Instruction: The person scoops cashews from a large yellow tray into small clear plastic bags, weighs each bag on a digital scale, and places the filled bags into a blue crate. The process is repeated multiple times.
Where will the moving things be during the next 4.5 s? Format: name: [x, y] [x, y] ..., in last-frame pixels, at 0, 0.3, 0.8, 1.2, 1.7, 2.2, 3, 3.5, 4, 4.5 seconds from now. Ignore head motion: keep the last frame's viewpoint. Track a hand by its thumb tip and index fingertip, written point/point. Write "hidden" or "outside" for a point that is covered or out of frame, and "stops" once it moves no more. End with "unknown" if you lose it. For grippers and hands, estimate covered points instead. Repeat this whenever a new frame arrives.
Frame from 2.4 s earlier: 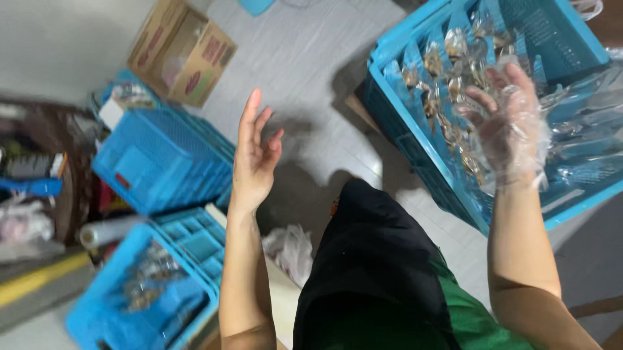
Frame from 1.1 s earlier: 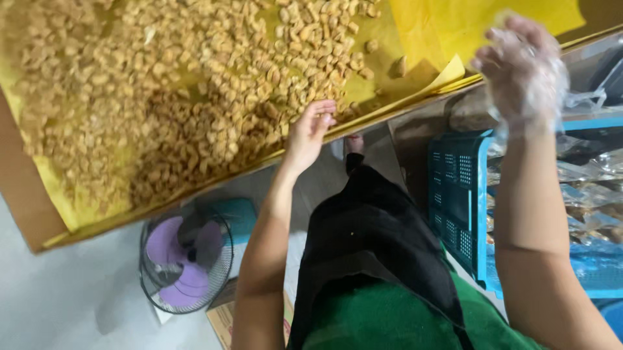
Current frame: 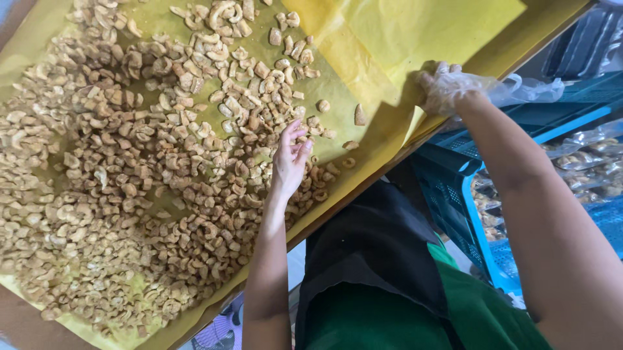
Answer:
handful of cashews: hidden hidden [462, 121] [501, 267] outside hidden hidden hidden hidden hidden
large pile of cashews: [146, 170] [146, 170] [146, 170] [146, 170] [146, 170] [146, 170] [146, 170] [146, 170] [205, 131] [230, 146]
left hand: [310, 141]/[298, 118] [318, 143]/[307, 117] [384, 103]/[391, 91] [515, 224]/[524, 224] outside outside [325, 266]/[331, 249] [128, 333]/[135, 315] outside outside
right hand: [413, 106]/[410, 76] [412, 107]/[408, 100] [507, 96]/[479, 99] [535, 267]/[530, 259] outside outside [506, 242]/[487, 232] [276, 145]/[271, 137] [158, 324]/[143, 308] [149, 332]/[134, 322]

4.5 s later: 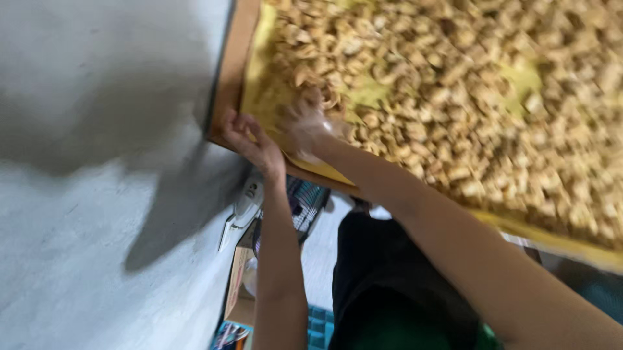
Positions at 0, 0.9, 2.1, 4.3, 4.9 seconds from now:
large pile of cashews: [458, 102] [498, 58] [499, 48] hidden hidden
left hand: [241, 99]/[212, 89] [368, 20]/outside [251, 108]/[249, 96] [243, 147]/[239, 144] [242, 134]/[238, 130]
right hand: [275, 147]/[266, 118] [399, 35]/outside [309, 47]/[310, 13] unknown

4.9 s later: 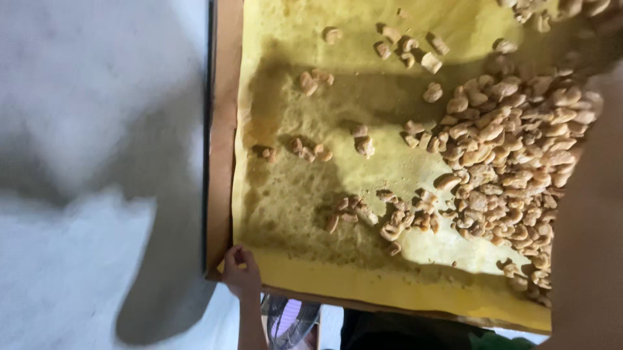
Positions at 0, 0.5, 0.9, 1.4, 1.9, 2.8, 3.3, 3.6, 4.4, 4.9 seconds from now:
large pile of cashews: hidden [506, 162] [498, 184] [495, 210] [539, 222] outside outside outside outside outside
left hand: [244, 243]/[239, 240] [241, 243]/[237, 239] [246, 236]/[240, 231] [244, 234]/[239, 230] [304, 210]/[279, 190] outside [587, 133]/[566, 121] [522, 123]/[490, 108] [476, 119]/[463, 104] [552, 117]/[529, 103]

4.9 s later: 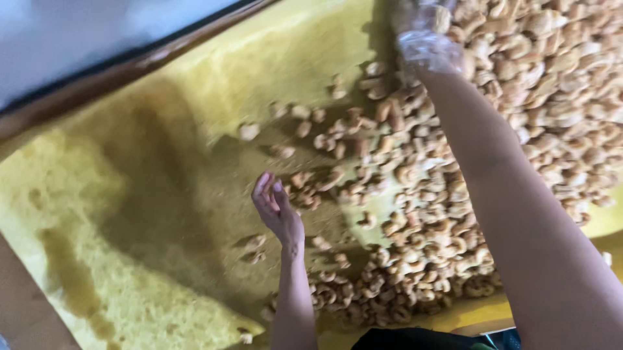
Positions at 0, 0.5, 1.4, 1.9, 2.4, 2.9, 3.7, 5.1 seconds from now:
large pile of cashews: [487, 146] [510, 157] [570, 150] [542, 161] [529, 192] [437, 242] [447, 237] [528, 183]
left hand: [276, 181]/[263, 172] [337, 168]/[328, 156] [370, 157]/[360, 144] [391, 179]/[382, 163] [343, 211]/[331, 197] [203, 324]/[192, 314] [290, 284]/[289, 254] [270, 171]/[272, 154]
right hand: [386, 39]/[383, 12] [501, 64]/[510, 37] [522, 143]/[529, 116] [496, 223]/[490, 190] [539, 185]/[526, 183] [315, 332]/[295, 329] [300, 346]/[273, 335] [392, 117]/[413, 88]

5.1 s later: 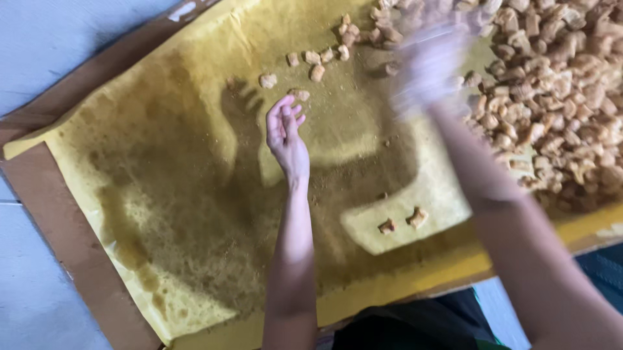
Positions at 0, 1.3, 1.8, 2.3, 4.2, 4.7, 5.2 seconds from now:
large pile of cashews: [550, 92] outside outside outside outside outside outside
left hand: [286, 104]/[288, 90] [458, 34]/[455, 26] [450, 53]/[449, 43] [493, 56]/[495, 43] [469, 46]/[466, 37] [436, 37]/[433, 26] [447, 40]/[444, 28]
right hand: [401, 51]/[419, 17] [466, 83]/[465, 44] outside/[613, 13] [463, 195]/[444, 171] [497, 24]/outside outside outside

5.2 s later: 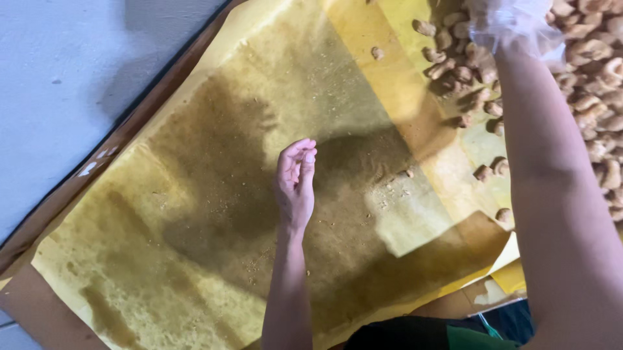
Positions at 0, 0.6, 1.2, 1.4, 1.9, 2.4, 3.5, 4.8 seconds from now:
large pile of cashews: [574, 87] [607, 100] [537, 43] stops
left hand: [309, 156]/[308, 142] [362, 153]/[359, 134] [506, 280]/[513, 239] [566, 341]/[577, 296] outside outside outside outside
right hand: [506, 16]/outside [462, 76]/[463, 42] outside/[621, 232] outside outside outside outside outside

